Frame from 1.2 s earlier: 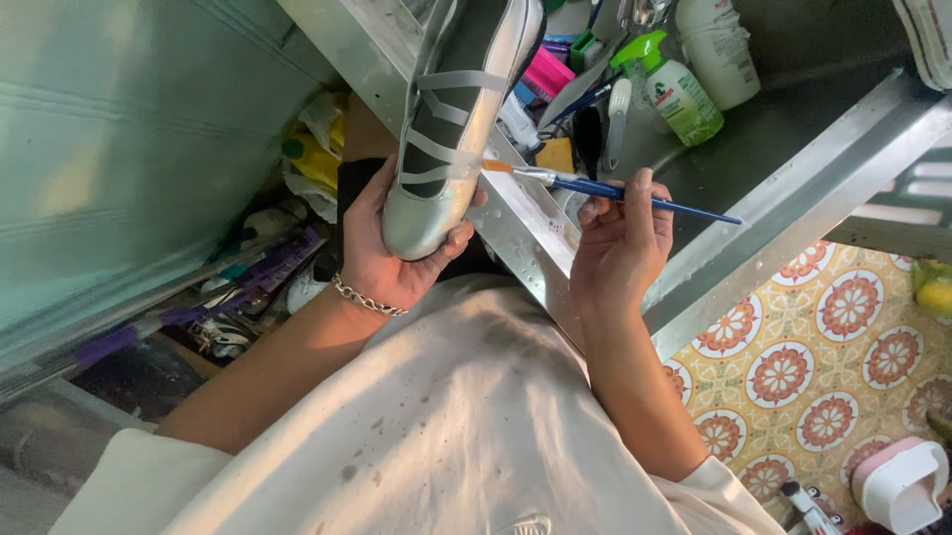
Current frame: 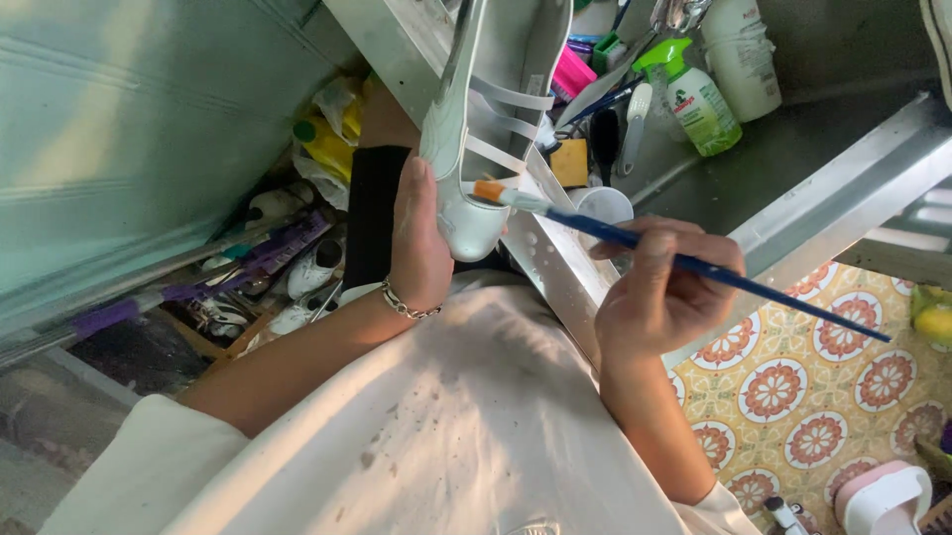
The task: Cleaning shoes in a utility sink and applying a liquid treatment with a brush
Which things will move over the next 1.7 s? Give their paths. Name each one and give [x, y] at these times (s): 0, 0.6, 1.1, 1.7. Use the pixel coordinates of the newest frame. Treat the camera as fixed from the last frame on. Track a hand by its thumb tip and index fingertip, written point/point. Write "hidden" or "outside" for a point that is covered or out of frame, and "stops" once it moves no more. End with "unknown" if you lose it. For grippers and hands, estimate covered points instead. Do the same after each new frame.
silver strappy flat shoe: [494, 116] [489, 105] [463, 96] [431, 92]
blue-handled paintbrush: [677, 262] [698, 271] outside outside
left hand: [425, 159]/[448, 141] [416, 166]/[428, 136] [388, 142]/[401, 121] [358, 133]/[410, 126]
right hand: [664, 230]/[669, 247] [661, 234]/[669, 250] outside outside

